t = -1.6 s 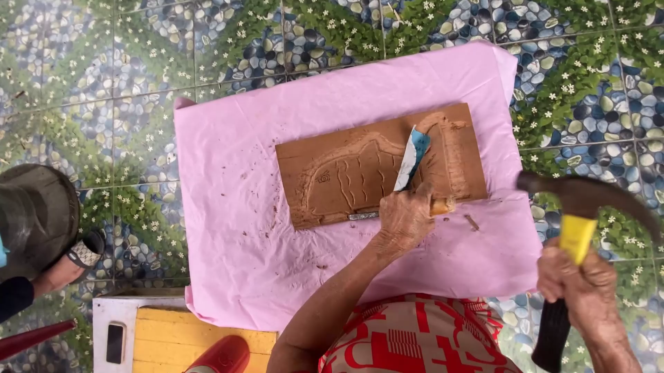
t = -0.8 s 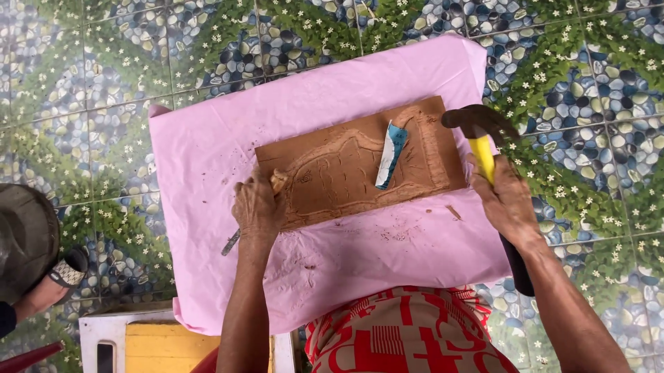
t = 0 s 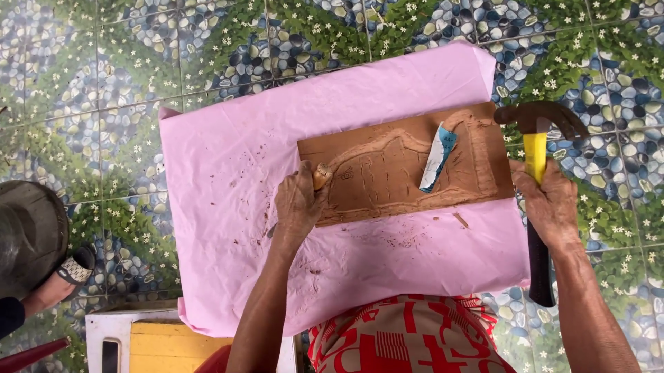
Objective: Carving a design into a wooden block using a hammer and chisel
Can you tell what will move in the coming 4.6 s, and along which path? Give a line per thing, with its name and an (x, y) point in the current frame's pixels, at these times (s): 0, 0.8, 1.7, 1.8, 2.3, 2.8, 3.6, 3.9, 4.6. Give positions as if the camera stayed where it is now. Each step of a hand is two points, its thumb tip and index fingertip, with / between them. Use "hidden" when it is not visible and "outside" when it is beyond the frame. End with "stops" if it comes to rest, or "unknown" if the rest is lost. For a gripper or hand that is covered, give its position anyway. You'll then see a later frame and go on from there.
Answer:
claw hammer with yellow and black handle: (536, 166) (490, 235) (475, 221) (475, 221) (476, 219) (477, 222) (579, 318) (598, 318) (530, 282)
chisel with wooden handle: (299, 200) (453, 264) (422, 236) (421, 235) (420, 234) (413, 234) stops
left hand: (320, 181)/(311, 165) (495, 273)/(499, 248) (475, 229)/(446, 235) (473, 230)/(446, 234) (469, 229)/(444, 233) (454, 229)/(424, 244) (427, 216)/(420, 244) (426, 217)/(418, 243) (423, 218)/(420, 237)
right hand: (519, 174)/(523, 174) (499, 251)/(491, 254) (475, 230)/(462, 238) (473, 229)/(461, 234) (474, 227)/(466, 232) (471, 228)/(466, 241) (552, 318)/(533, 335) (578, 329)/(576, 316) (515, 309)/(548, 302)

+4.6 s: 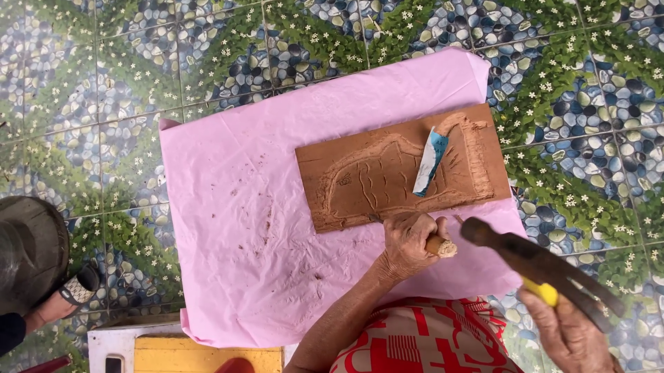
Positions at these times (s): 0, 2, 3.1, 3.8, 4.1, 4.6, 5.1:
claw hammer with yellow and black handle: (539, 282) (533, 267) (577, 281) (530, 278) (594, 301) (522, 270) (519, 264)
chisel with wooden handle: (418, 235) (413, 230) (421, 232) (413, 226) (417, 228) (409, 222) (407, 220)
left hand: (431, 220)/(429, 240) (432, 212)/(425, 228) (446, 220)/(443, 232) (443, 228)/(440, 220) (447, 223)/(432, 228) (444, 222)/(438, 212) (437, 220)/(439, 205)
right hand: (525, 309)/(560, 300) (519, 291)/(524, 252) (556, 295)/(555, 301) (519, 311)/(540, 279) (551, 308)/(551, 301) (518, 293)/(515, 286) (516, 288)/(514, 284)

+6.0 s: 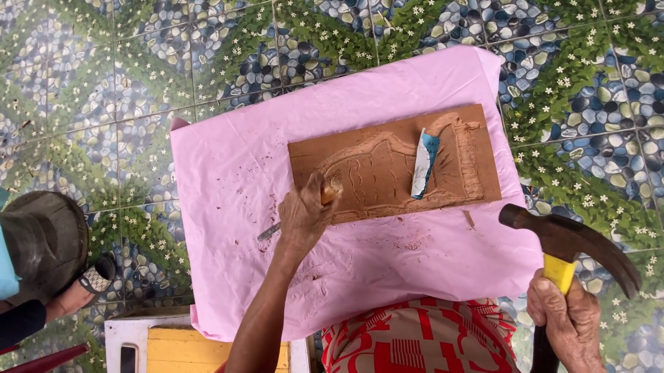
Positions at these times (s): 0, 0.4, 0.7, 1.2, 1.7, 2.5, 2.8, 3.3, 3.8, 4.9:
claw hammer with yellow and black handle: (558, 271) (518, 279) (512, 279) (548, 276) (545, 276) (574, 280) (543, 286) (539, 273) (609, 276) (564, 261)
chisel with wooden handle: (301, 212) (315, 216) (318, 216) (400, 241) (416, 237) (413, 225) (413, 223) (412, 219) (407, 217) (403, 215)
left hand: (332, 190)/(319, 175) (353, 207)/(334, 195) (346, 207)/(340, 201) (451, 250)/(426, 235) (454, 236)/(445, 236) (445, 218)/(435, 226) (445, 217)/(432, 222) (441, 210)/(436, 211) (435, 209)/(428, 213) (430, 206)/(424, 211)
right hand: (540, 284)/(537, 294) (504, 293)/(501, 293) (501, 292)/(499, 298) (529, 288)/(525, 297) (528, 286)/(523, 298) (549, 293)/(546, 300) (523, 304)/(539, 281) (544, 289)/(535, 288) (573, 284)/(574, 293) (540, 273)/(535, 284)

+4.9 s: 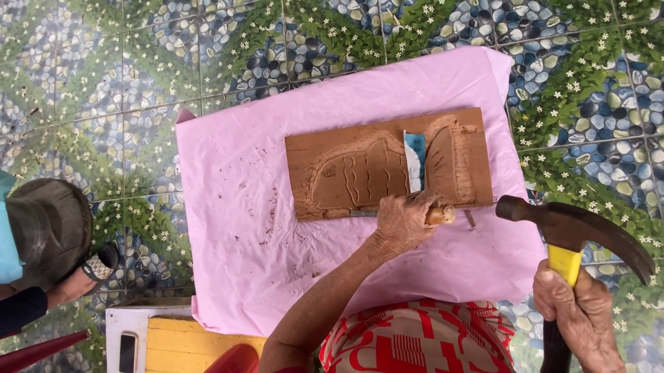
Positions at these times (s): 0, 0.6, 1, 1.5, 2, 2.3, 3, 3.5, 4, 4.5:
claw hammer with yellow and black handle: (564, 264) (613, 337) (540, 255) (536, 261) (535, 263) (538, 264) (502, 260) (500, 250) (508, 248) (509, 248)
chisel with wooden handle: (404, 213) (401, 213) (398, 212) (400, 218) (403, 223) (398, 222) (389, 220) (388, 213) (389, 208) (385, 207)
left hand: (431, 205)/(424, 210) (423, 207)/(422, 206) (427, 210)/(420, 200) (442, 210)/(423, 210) (434, 211)/(425, 218) (424, 213)/(421, 218) (433, 217)/(413, 216) (413, 202)/(408, 208) (427, 208)/(409, 208) (425, 197)/(405, 198)
right hand: (540, 276)/(534, 286) (656, 295)/(629, 321) (526, 274)/(526, 290) (522, 274)/(517, 290) (521, 277)/(516, 288) (523, 276)/(516, 283) (493, 282)/(491, 288) (489, 269)/(497, 277) (521, 269)/(520, 266) (509, 264)/(510, 265)

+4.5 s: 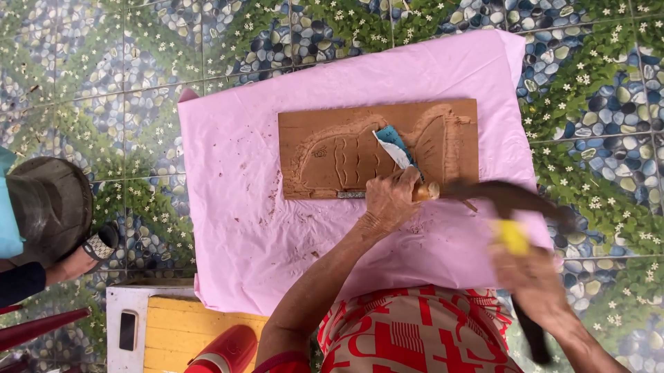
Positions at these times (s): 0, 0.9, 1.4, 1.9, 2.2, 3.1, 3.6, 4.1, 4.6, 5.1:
claw hammer with yellow and black handle: (511, 238) (506, 170) (502, 158) (514, 155) (528, 159) (434, 208) (430, 199) (429, 203) (464, 209) (531, 275)
chisel with wooden handle: (389, 193) (267, 191) (284, 190) (301, 207) (297, 212) (410, 245) (429, 252) (416, 239) (415, 234) (417, 226)
wooden block with fish carving: (379, 149) (376, 151) (390, 156) (401, 161) (394, 165) (387, 178) stops
left hand: (430, 185)/(410, 185) (290, 182)/(274, 150) (302, 185)/(295, 169) (311, 209)/(310, 179) (305, 209)/(305, 184) (454, 254)/(441, 245) (476, 259)/(460, 260) (458, 245)/(445, 239) (453, 232)/(439, 234) (455, 218)/(439, 224)
right hand: (511, 254)/(512, 256) (503, 187)/(504, 175) (490, 172)/(494, 164) (506, 170)/(508, 164) (512, 170)/(522, 170) (424, 209)/(423, 212) (424, 208)/(422, 209) (429, 203)/(415, 196) (465, 221)/(458, 213) (522, 291)/(519, 276)

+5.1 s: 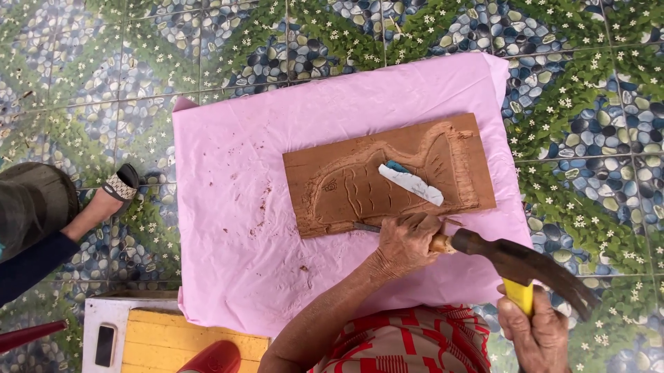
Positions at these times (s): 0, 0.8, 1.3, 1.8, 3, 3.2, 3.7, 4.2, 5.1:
claw hammer with yellow and black handle: (518, 288) (628, 313) (624, 315) (617, 303) (500, 266) (605, 271) (571, 254) (522, 252) (494, 202)
chisel with wooden handle: (406, 236) (405, 231) (400, 228) (399, 227) (388, 218) (389, 217) (384, 214) (380, 212) (266, 216)
wooden block with fish carving: (389, 175) (389, 175) (389, 175) (389, 175) (389, 175) (389, 175) (389, 175) (389, 175) (354, 176)
left hand: (443, 229)/(428, 234) (432, 220)/(427, 230) (425, 220)/(426, 223) (423, 216)/(421, 223) (421, 204)/(413, 205) (420, 201)/(412, 211) (422, 204)/(409, 204) (423, 202)/(408, 200) (292, 196)/(276, 181)
right hand: (508, 304)/(506, 289) (583, 313)/(581, 309) (579, 308)/(578, 312) (579, 296)/(574, 305) (497, 278)/(494, 285) (588, 281)/(574, 286) (542, 274)/(543, 270) (510, 268)/(501, 266) (480, 208)/(482, 205)

